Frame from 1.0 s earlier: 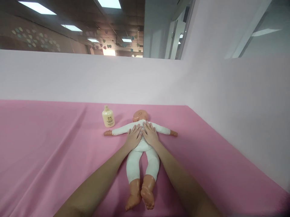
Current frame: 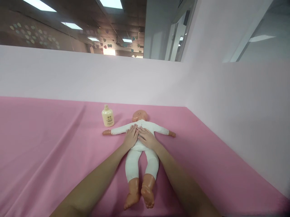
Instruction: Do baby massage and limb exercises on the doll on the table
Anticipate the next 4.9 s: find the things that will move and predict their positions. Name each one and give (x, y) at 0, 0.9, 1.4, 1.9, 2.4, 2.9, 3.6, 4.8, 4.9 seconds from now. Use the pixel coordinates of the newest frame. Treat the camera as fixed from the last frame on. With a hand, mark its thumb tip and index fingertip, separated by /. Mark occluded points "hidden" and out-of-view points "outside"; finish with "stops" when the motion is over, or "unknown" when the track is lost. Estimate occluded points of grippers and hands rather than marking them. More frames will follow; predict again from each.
left hand: (137, 130)/(137, 125) (137, 132)/(138, 125) (138, 132)/(138, 125) (136, 132)/(138, 125) (144, 138)/(150, 135) (140, 130)/(145, 129) (135, 129)/(135, 124) (135, 131)/(135, 124) (136, 132)/(137, 125)
right hand: (138, 137)/(134, 129) (138, 131)/(137, 123) (140, 130)/(144, 123) (138, 137)/(140, 128) (135, 142)/(130, 137) (134, 142)/(131, 136) (140, 132)/(140, 125) (148, 127)/(151, 123) (145, 128)/(149, 122)

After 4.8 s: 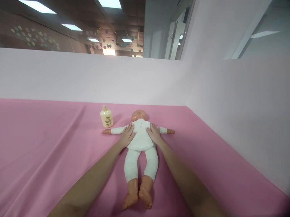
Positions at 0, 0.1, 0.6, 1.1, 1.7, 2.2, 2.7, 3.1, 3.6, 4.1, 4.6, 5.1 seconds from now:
left hand: (135, 131)/(134, 125) (136, 132)/(136, 125) (135, 131)/(138, 126) (134, 129)/(138, 125) (137, 130)/(138, 124) (131, 129)/(131, 124) (133, 130)/(133, 124) (140, 134)/(142, 131) (143, 146)/(143, 142) (141, 142)/(141, 140) (136, 137)/(141, 134) (138, 135)/(139, 136)
right hand: (148, 127)/(150, 123) (144, 128)/(149, 122) (133, 137)/(137, 127) (127, 151)/(132, 135) (144, 128)/(144, 122) (155, 127)/(155, 125) (145, 128)/(147, 122) (142, 136)/(140, 133) (138, 143)/(141, 142) (138, 140)/(139, 138) (144, 137)/(143, 134) (145, 136)/(142, 137)

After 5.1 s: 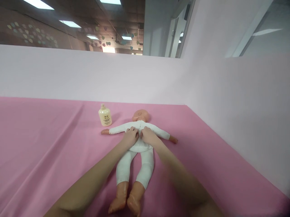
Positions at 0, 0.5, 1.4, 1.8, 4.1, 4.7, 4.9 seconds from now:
left hand: (137, 134)/(137, 135) (138, 132)/(138, 132) (134, 130)/(138, 129) (134, 130)/(138, 128) (131, 141)/(135, 137) (132, 137)/(136, 134) (132, 135)/(135, 133)
right hand: (144, 135)/(141, 136) (144, 131)/(141, 129) (145, 127)/(141, 125) (144, 127)/(141, 127) (146, 136)/(143, 138) (147, 132)/(143, 130) (147, 132)/(144, 130)

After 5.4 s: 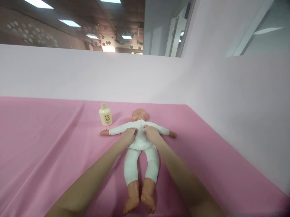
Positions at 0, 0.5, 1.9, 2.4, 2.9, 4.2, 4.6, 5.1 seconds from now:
right hand: (147, 131)/(145, 128) (146, 129)/(144, 129) (145, 142)/(146, 139) (145, 140)/(148, 138) (147, 135)/(145, 131) (148, 130)/(153, 123) (147, 131)/(152, 122) (148, 132)/(152, 124)

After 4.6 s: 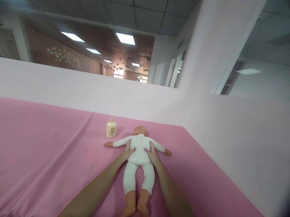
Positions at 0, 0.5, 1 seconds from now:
left hand: (134, 147)/(132, 139) (134, 147)/(131, 140) (136, 153)/(130, 144)
right hand: (145, 148)/(150, 140) (146, 149)/(150, 142) (146, 153)/(150, 146)

